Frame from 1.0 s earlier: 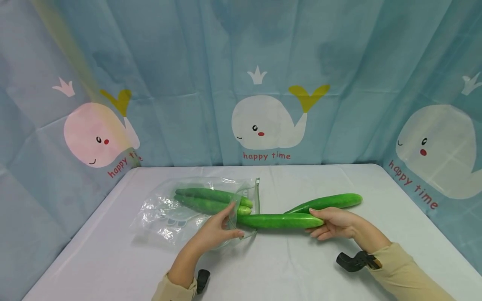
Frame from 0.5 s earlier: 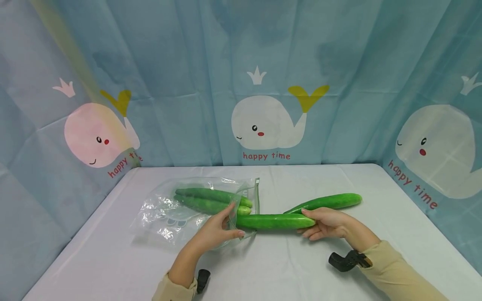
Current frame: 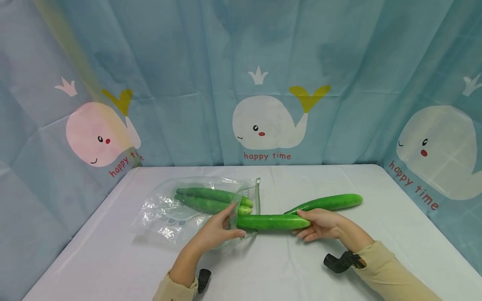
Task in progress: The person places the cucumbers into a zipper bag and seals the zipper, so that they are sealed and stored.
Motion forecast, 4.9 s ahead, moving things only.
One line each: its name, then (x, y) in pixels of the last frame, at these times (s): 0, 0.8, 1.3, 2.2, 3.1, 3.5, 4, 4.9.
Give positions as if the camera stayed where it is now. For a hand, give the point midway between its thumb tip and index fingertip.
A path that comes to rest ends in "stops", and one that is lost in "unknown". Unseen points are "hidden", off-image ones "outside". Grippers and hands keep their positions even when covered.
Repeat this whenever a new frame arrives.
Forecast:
green cucumber: (264, 222) (255, 223) (251, 223) (241, 222) (228, 221) (221, 220) (210, 219) (206, 221)
right hand: (291, 219) (283, 220) (279, 221) (270, 219) (261, 225) (256, 227) (248, 229) (271, 217)

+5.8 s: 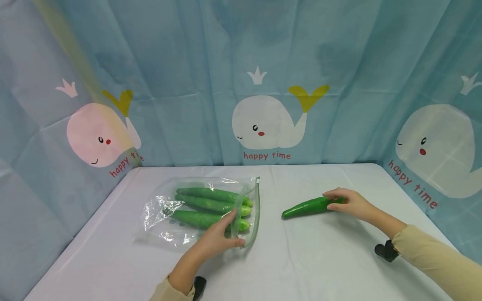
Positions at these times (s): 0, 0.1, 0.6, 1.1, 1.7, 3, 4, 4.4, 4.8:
green cucumber: (322, 204) (322, 204) (323, 204) (323, 203) (324, 204) (309, 223) (291, 230) (279, 232) (269, 233)
right hand: (322, 203) (325, 202) (342, 201) (350, 201) (354, 205) (345, 218) (321, 225) (310, 228) (301, 231)

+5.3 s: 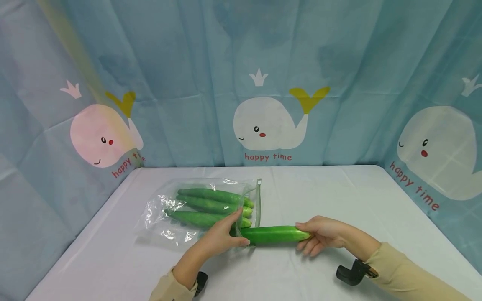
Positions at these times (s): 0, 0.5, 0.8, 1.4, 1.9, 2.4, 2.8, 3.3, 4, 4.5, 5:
green cucumber: (261, 235) (256, 236) (253, 236) (245, 237) (234, 235) (226, 235) (218, 234) (211, 233) (203, 232) (200, 238) (200, 238)
right hand: (292, 236) (286, 237) (288, 238) (282, 240) (272, 242) (265, 243) (258, 243) (251, 243) (242, 242) (256, 216) (255, 189)

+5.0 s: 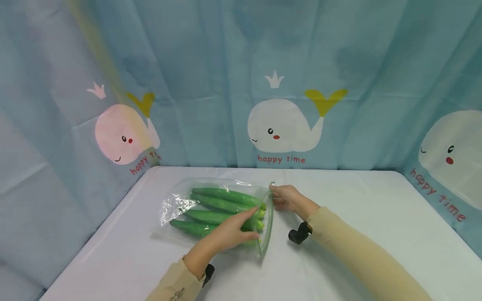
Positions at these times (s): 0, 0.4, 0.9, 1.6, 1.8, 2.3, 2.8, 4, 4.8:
left hand: (254, 222) (248, 203) (257, 178) (256, 180) (256, 179) (261, 178) (260, 176) (257, 171) (256, 170)
right hand: (267, 191) (265, 188) (258, 185) (257, 185) (258, 188) (260, 190) (260, 199) (262, 218) (261, 227)

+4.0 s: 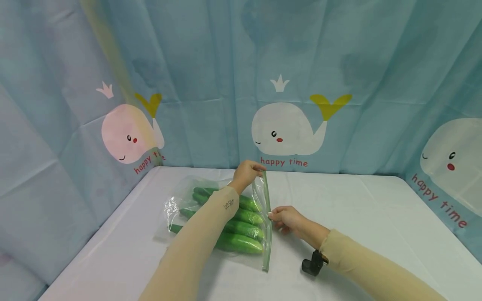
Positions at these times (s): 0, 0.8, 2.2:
right hand: (265, 219) (264, 228) (265, 243)

